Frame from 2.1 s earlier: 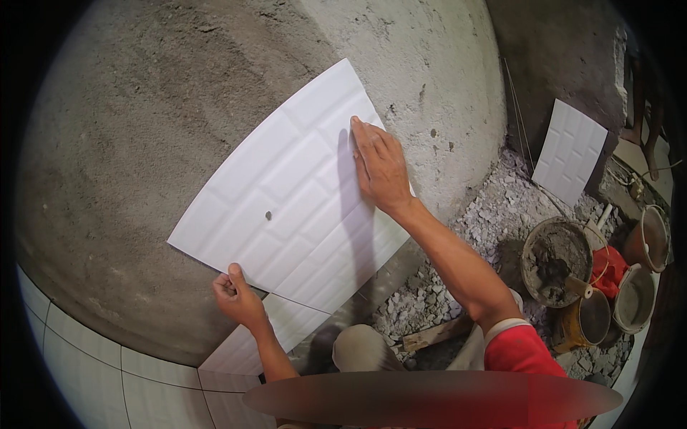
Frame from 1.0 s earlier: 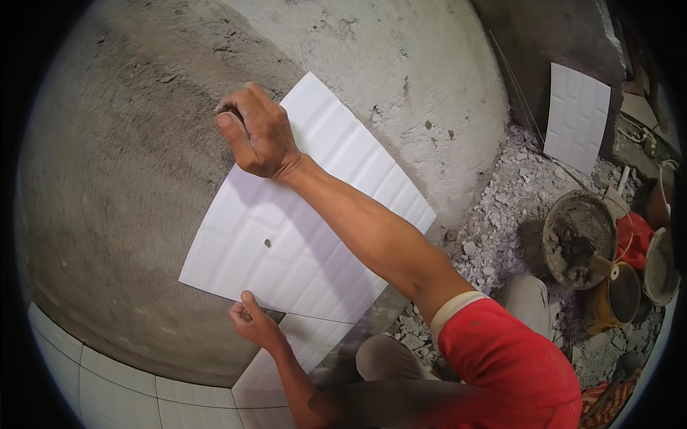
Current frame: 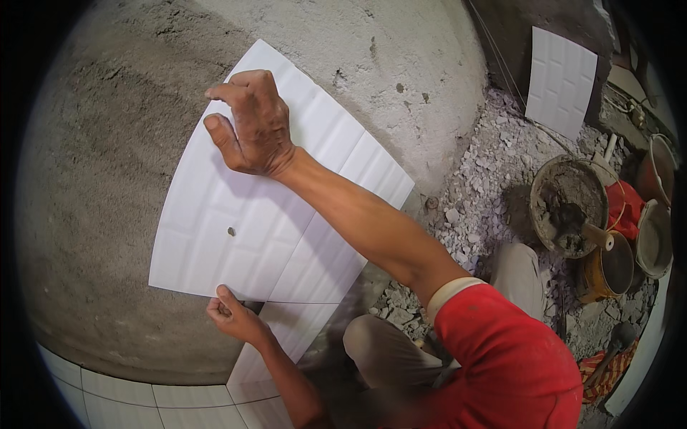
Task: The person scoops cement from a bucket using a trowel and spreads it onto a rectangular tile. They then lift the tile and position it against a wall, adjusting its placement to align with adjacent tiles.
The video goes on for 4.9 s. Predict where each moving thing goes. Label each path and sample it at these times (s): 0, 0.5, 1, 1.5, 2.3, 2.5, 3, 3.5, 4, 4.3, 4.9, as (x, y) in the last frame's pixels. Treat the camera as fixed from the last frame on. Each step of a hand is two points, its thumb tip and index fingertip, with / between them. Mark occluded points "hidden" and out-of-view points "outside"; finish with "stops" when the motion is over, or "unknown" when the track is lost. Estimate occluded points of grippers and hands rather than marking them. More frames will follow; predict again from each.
white brick-pattern tile with a dark spot: (249, 184) (250, 185) (251, 184) (252, 198) (251, 198) (252, 197) (254, 200) (255, 198) (254, 194) (250, 183) (253, 184)
left hand: (218, 288)/(222, 297) (218, 288)/(223, 297) (219, 286)/(225, 297) (260, 293)/(251, 298) (272, 292)/(260, 299) (272, 292)/(260, 298) (261, 297)/(258, 297) (262, 294)/(261, 293) (263, 295)/(260, 295) (261, 297)/(256, 303) (260, 298)/(255, 304)
right hand: (215, 120)/(217, 94) (260, 115)/(266, 85) (260, 128)/(266, 95) (274, 125)/(283, 91) (274, 127)/(280, 91) (275, 122)/(286, 87) (278, 116)/(291, 82) (277, 115)/(291, 75) (278, 112)/(289, 81) (266, 141)/(269, 108) (220, 125)/(211, 94)

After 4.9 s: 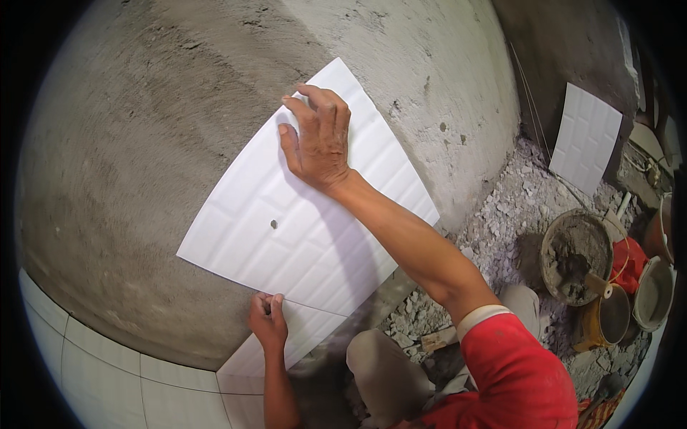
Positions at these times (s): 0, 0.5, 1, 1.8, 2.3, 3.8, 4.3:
white brick-pattern tile with a dark spot: (301, 188) (300, 188) (300, 188) (300, 189) (299, 188) (318, 183) (318, 206)
left hand: (277, 295)/(270, 301) (281, 297)/(275, 303) (282, 298)/(276, 303) (282, 298)/(276, 303) (286, 298)/(275, 302) (275, 294)/(265, 290) (271, 297)/(255, 296)
right hand: (286, 127)/(287, 97) (266, 107)/(274, 114) (291, 97)/(290, 110) (292, 103)/(293, 113) (289, 121)/(295, 130) (605, 260)/(608, 246) (646, 273)/(654, 259)

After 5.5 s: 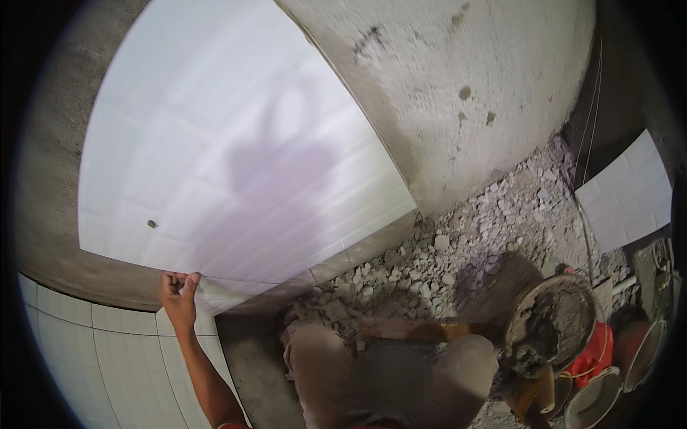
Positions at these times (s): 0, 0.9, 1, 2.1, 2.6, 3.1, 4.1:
white brick-pattern tile with a dark spot: (199, 134) (230, 149) (231, 147) (221, 153) (225, 150) (219, 150) (220, 155)
left hand: (193, 273)/(184, 278) (203, 268)/(192, 270) (204, 268)/(193, 270) (207, 263)/(193, 266) (204, 263)/(194, 267) (195, 271)/(186, 265) (333, 319)/(338, 306)
right hand: (582, 350)/(584, 347) (630, 334)/(632, 325) (621, 313)/(624, 302) (380, 130)/(391, 130) (382, 130)/(392, 130) (411, 148)/(416, 134) (351, 319)/(348, 310)

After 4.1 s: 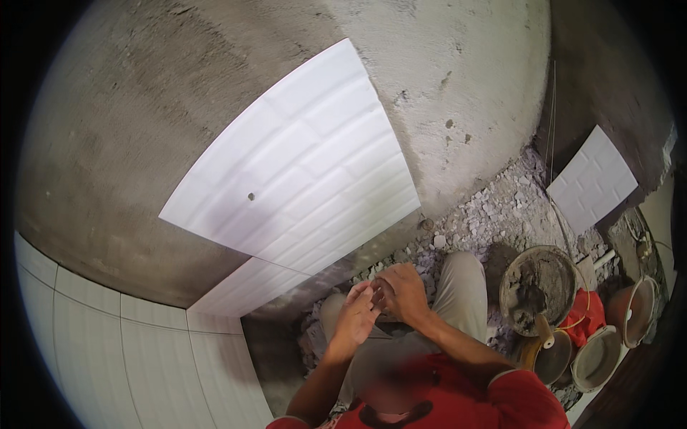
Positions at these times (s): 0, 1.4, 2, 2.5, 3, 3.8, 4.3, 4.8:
small gray tile spacer: hidden (353, 280) (361, 270) (378, 236) (372, 229) (289, 248) (265, 254) (263, 253)
left hand: (367, 288)/(369, 281) (351, 282)/(357, 276) (354, 269)/(352, 267) (369, 236)/(368, 233) (366, 226)/(363, 226) (233, 235)/(228, 235) (236, 232)/(233, 230) (235, 230)/(233, 228)
right hand: (382, 285)/(380, 277) (364, 271)/(365, 269) (372, 266)/(375, 262) (384, 239)/(387, 238) (377, 230)/(379, 229) (296, 246)/(301, 247) (271, 248)/(276, 249) (270, 246)/(275, 247)

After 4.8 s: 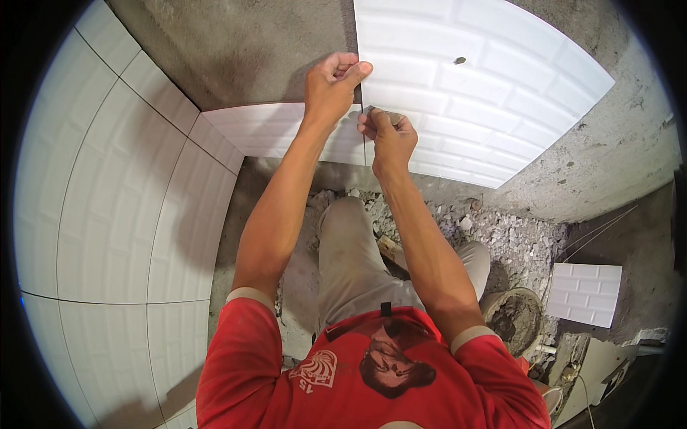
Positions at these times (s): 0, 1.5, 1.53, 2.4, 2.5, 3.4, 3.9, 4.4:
white brick-pattern tile with a dark spot: (484, 73) (485, 71) (485, 71) (493, 74) (500, 75) stops
left hand: (371, 65)/(358, 63) (372, 64)/(356, 62) (373, 65)/(355, 62) (345, 71)/(333, 71) (332, 71)/(322, 70) (282, 55)/(277, 41) (277, 70)/(276, 60) (496, 269)/(503, 257)
right hand: (376, 109)/(378, 114) (370, 107)/(375, 114) (370, 107)/(375, 114) (472, 198)/(467, 198) (501, 215)/(491, 212) (456, 373)/(456, 374) (457, 382)/(457, 384) (527, 315)/(529, 311)

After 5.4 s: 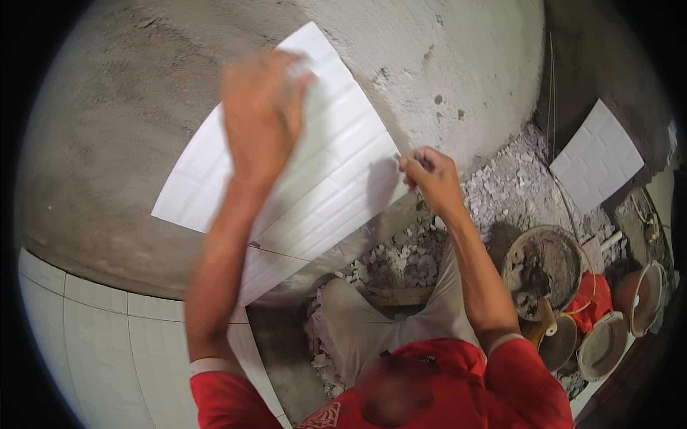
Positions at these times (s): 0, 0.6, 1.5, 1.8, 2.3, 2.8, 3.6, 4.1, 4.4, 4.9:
white brick-pattern tile with a dark spot: (281, 150) (280, 149) (278, 148) (278, 148) (277, 148) (278, 148) (278, 145) (278, 144) (278, 144) (291, 133)
small gray tile spacer: (398, 158) (386, 136) (383, 137) (381, 136) (380, 137) hidden hidden hidden (380, 141) (380, 141)
left hand: (311, 84)/(305, 71) (288, 42)/(272, 43) (281, 39)/(265, 42) (281, 38)/(266, 39) (281, 39)/(266, 38) (275, 46)/(262, 44) (287, 35)/(279, 33) (286, 37)/(277, 34) (280, 38)/(269, 31) (186, 240)/(183, 238)
right hand: (403, 163)/(404, 168) (383, 137)/(389, 145) (381, 137)/(387, 144) (380, 138)/(386, 144) (380, 138)/(385, 144) (379, 138)/(383, 145) (378, 137)/(382, 144) (380, 137)/(380, 144) (401, 126)/(401, 127) (389, 122)/(397, 116)

